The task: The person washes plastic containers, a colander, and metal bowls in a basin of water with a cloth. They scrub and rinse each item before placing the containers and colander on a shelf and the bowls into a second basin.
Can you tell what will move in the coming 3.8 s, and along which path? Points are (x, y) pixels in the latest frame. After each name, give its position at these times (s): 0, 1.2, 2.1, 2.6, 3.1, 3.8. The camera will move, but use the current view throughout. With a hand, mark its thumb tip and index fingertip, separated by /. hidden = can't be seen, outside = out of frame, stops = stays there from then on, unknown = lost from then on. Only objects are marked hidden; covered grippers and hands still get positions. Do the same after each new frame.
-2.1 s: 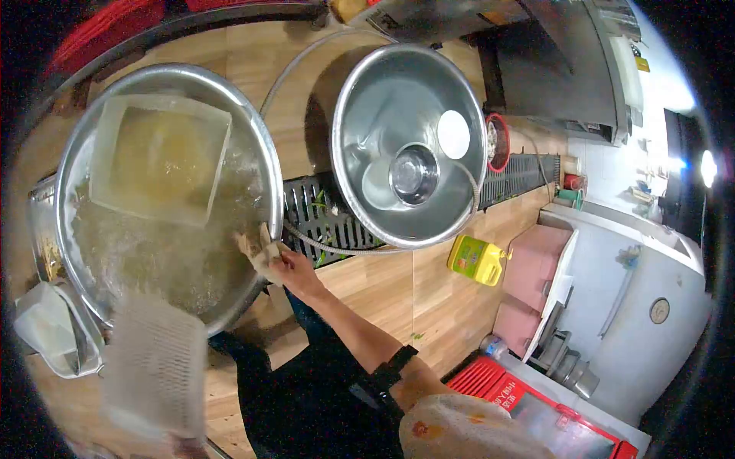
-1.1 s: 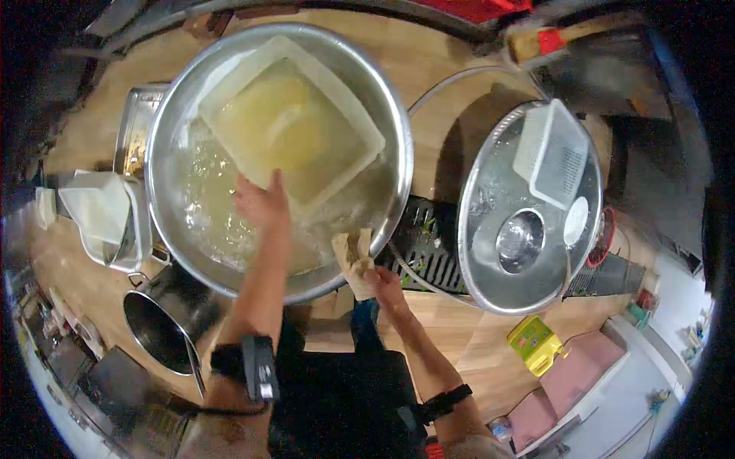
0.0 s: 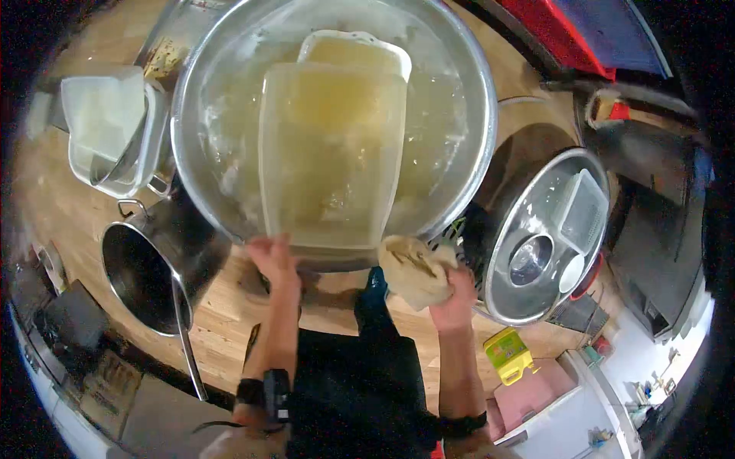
large translucent plastic container: (333, 157) (194, 212) (219, 204) (267, 266) (256, 252) (108, 210)
beige dishcloth: (416, 271) (344, 184) (345, 174) (382, 263) (315, 198) (259, 216)
left hand: (278, 231)/(267, 235) (216, 220)/(209, 223) (236, 237)/(229, 238) (235, 307)/(233, 310) (262, 318)/(263, 319) (153, 247)/(171, 239)
right hand: (435, 273)/(432, 258) (334, 217)/(337, 203) (335, 203)/(340, 192) (399, 271)/(390, 247) (316, 203)/(325, 190) (257, 240)/(257, 226)

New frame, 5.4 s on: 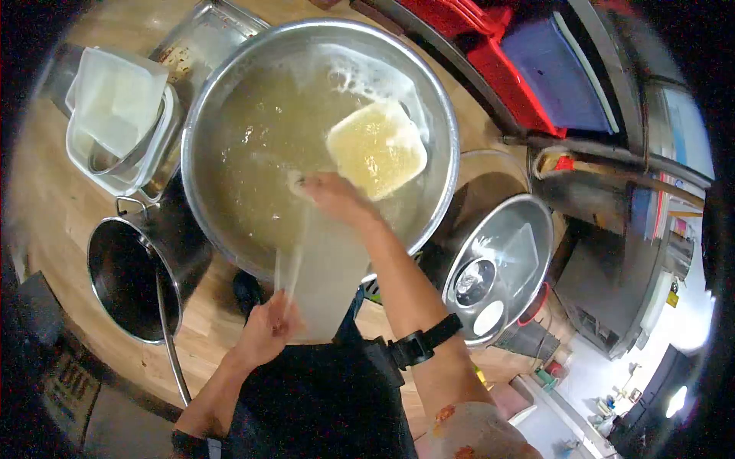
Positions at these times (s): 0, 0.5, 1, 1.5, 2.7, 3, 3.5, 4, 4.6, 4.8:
large translucent plastic container: (324, 270) (296, 275) (284, 259) (309, 223) (298, 196) (304, 178) (443, 208) (499, 225) (520, 273) (520, 273)
white square plastic colander: (377, 149) (377, 149) (377, 149) (377, 149) (377, 149) (377, 149) (377, 149) (377, 149) (377, 149) (402, 170)
beige dishcloth: (299, 184) (326, 179) (357, 244) (346, 313) (419, 321) (426, 352) (439, 366) (461, 384) (442, 375) (432, 364)
left hand: (302, 319)/(296, 301) (270, 317)/(270, 311) (207, 286)/(213, 263) (327, 261)/(325, 257) (329, 270)/(332, 262) (187, 173)/(210, 166) (413, 251)/(420, 236) (516, 249)/(522, 245) (414, 207)/(407, 206) (387, 201)/(385, 192)
right hand: (301, 193)/(304, 184) (315, 179)/(323, 170) (360, 218)/(355, 221) (369, 280)/(354, 278) (435, 316)/(426, 311) (439, 348)/(430, 342) (449, 364)/(440, 358) (471, 382)/(465, 379) (452, 376)/(446, 369) (442, 364)/(437, 359)

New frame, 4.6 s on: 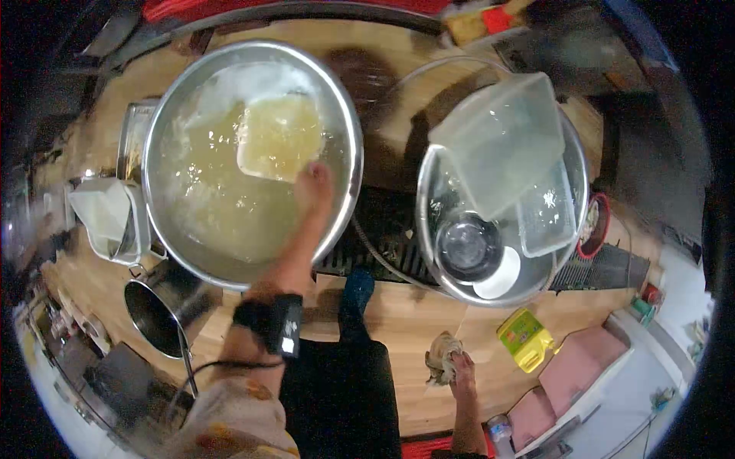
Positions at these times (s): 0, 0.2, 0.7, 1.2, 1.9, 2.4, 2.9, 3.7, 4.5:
large translucent plastic container: (501, 143) (501, 143) (501, 143) (501, 143) (501, 143) (501, 143) (501, 143) (563, 196) (516, 179)
white square plastic colander: (281, 138) (286, 143) (263, 179) (224, 255) (221, 273) (202, 207) (242, 219) stops
beige dishcloth: (442, 358) (427, 345) (390, 324) (221, 224) (190, 238) (265, 257) hidden hidden hidden
left hand: (326, 171)/(327, 172) (295, 179)/(292, 172) (234, 192)/(237, 198) (192, 253)/(206, 258) (183, 269)/(195, 270) (184, 233)/(190, 232) (249, 269)/(247, 260) (476, 197)/(473, 187) (483, 179)/(474, 179)
right hand: (454, 358)/(451, 349) (438, 343)/(435, 337) (402, 330)/(399, 320) (227, 230)/(234, 215) (188, 249)/(190, 234) (266, 256)/(274, 250) (444, 291)/(453, 281) (552, 257)/(552, 257) (549, 227)/(552, 216)

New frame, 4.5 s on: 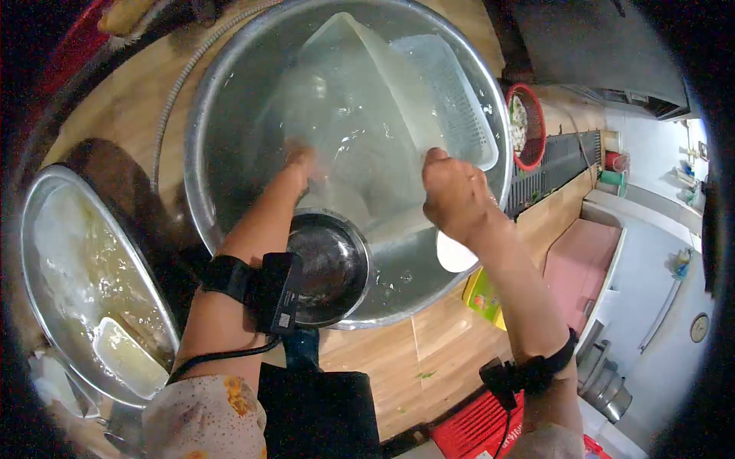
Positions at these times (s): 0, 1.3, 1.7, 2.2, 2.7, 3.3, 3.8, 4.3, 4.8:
large translucent plastic container: (356, 132) (393, 200) (430, 186) (660, 304) hidden hidden hidden hidden hidden
left hand: (327, 152)/(320, 158) (400, 133)/(388, 126) (545, 261)/(555, 237) unknown
right hand: (444, 185)/(442, 163) (456, 235)/(452, 231) (387, 236)/(385, 229) (554, 222)/(524, 203) unknown

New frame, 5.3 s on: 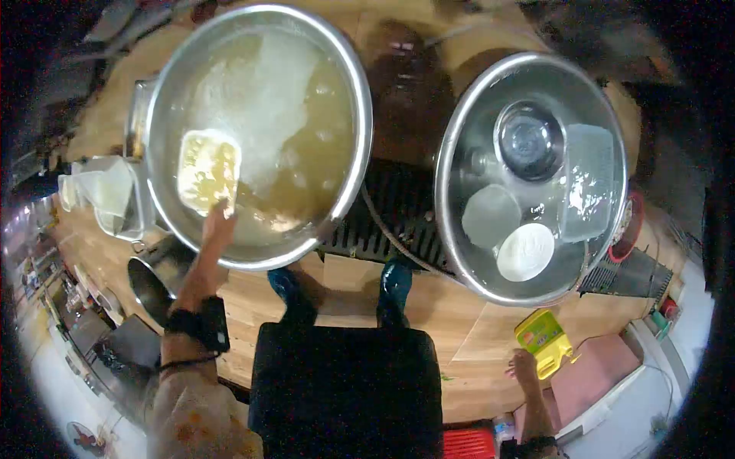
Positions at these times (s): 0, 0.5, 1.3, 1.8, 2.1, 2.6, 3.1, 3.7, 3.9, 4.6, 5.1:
white square plastic colander: (210, 172) (221, 173) (189, 212) (184, 219) (226, 217) (229, 237) (279, 204) (244, 214) (236, 214) (276, 204) (275, 200)
beige dishcloth: (279, 218) (265, 201) (217, 162) (231, 205) (219, 168) (315, 182) (285, 176) (266, 176) (299, 204) (251, 194) (204, 192)
left hand: (233, 212)/(225, 201) (222, 187)/(223, 184) (196, 223)/(204, 219) (196, 245)/(203, 226) (231, 266)/(239, 254) (229, 268)/(231, 249) (252, 217)/(257, 207) (222, 221)/(223, 204) (214, 224)/(211, 205) (232, 213)/(236, 207) (226, 210)/(227, 197)
right hand: (514, 355)/(510, 355) (267, 217)/(267, 198) (211, 171)/(217, 160) (231, 197)/(236, 189) (218, 176)/(226, 166) (312, 166)/(321, 166) (293, 190)/(285, 180) (279, 191)/(275, 185) (286, 222)/(285, 214) (249, 202)/(246, 191) (213, 198)/(207, 182)

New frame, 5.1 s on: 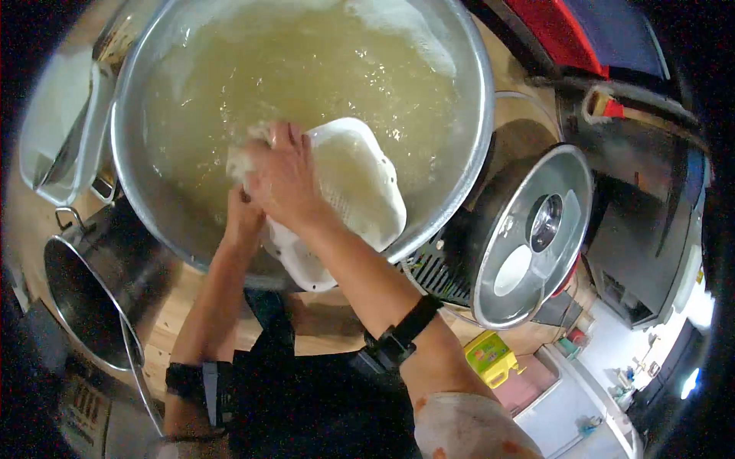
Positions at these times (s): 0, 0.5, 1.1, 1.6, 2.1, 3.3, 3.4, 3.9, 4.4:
white square plastic colander: (339, 201) (293, 165) (267, 167) (232, 153) (493, 246) (576, 276) (576, 276) (562, 271) (555, 298)
beige dishcloth: (250, 155) (345, 212) (384, 247) (443, 287) (435, 315) (515, 340) (517, 350) (462, 410) (519, 398)
left hand: (269, 196)/(270, 174) (236, 191)/(228, 172) (213, 208)/(208, 206) unknown
right hand: (263, 170)/(262, 139) (356, 223)/(359, 218) (410, 260)/(418, 250) (448, 315)/(457, 296) (439, 324)/(441, 311) (524, 346)/(514, 333) (527, 353)/(517, 343) (470, 415)/(462, 414) (527, 402)/(515, 400)

